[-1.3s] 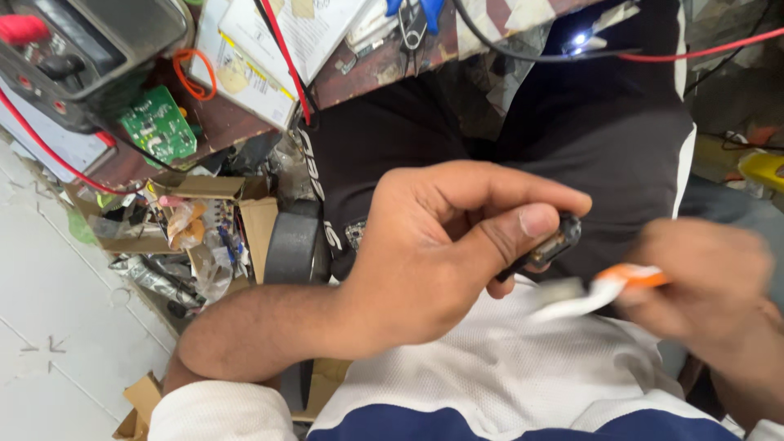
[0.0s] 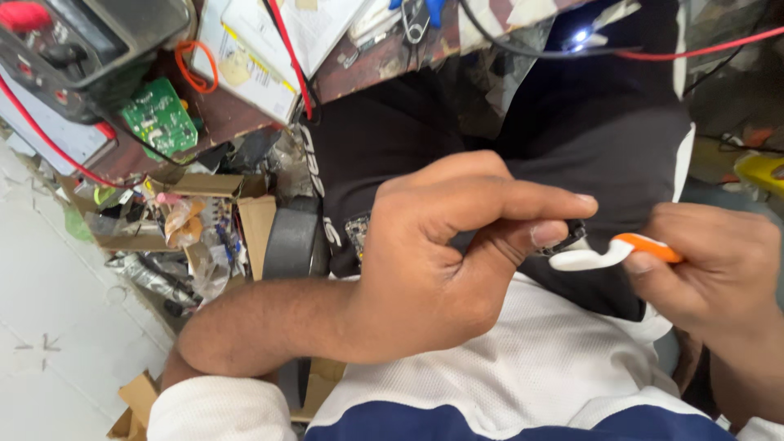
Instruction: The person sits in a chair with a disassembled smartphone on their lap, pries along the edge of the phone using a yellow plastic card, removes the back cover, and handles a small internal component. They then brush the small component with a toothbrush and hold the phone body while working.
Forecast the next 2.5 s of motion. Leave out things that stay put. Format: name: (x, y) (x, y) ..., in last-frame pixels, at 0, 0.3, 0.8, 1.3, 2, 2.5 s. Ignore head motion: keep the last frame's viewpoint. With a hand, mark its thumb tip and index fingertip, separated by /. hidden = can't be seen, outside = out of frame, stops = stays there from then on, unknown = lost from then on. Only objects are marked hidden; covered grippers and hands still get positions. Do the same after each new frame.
small black phone component: (568, 235) (564, 218) (555, 128) (528, 63) (574, 84) (718, 279)
orange and white toothbrush: (621, 246) (604, 240) hidden hidden hidden hidden
left hand: (557, 220)/(581, 203) (556, 207)/(576, 186) (535, 108)/(549, 84) (497, 60)/(490, 25) (546, 113)/(538, 63) (390, 170)/outside
right hand: (615, 252)/(645, 261) (586, 250)/(629, 257) outside outside (591, 87)/(612, 50) (680, 240)/(676, 217)

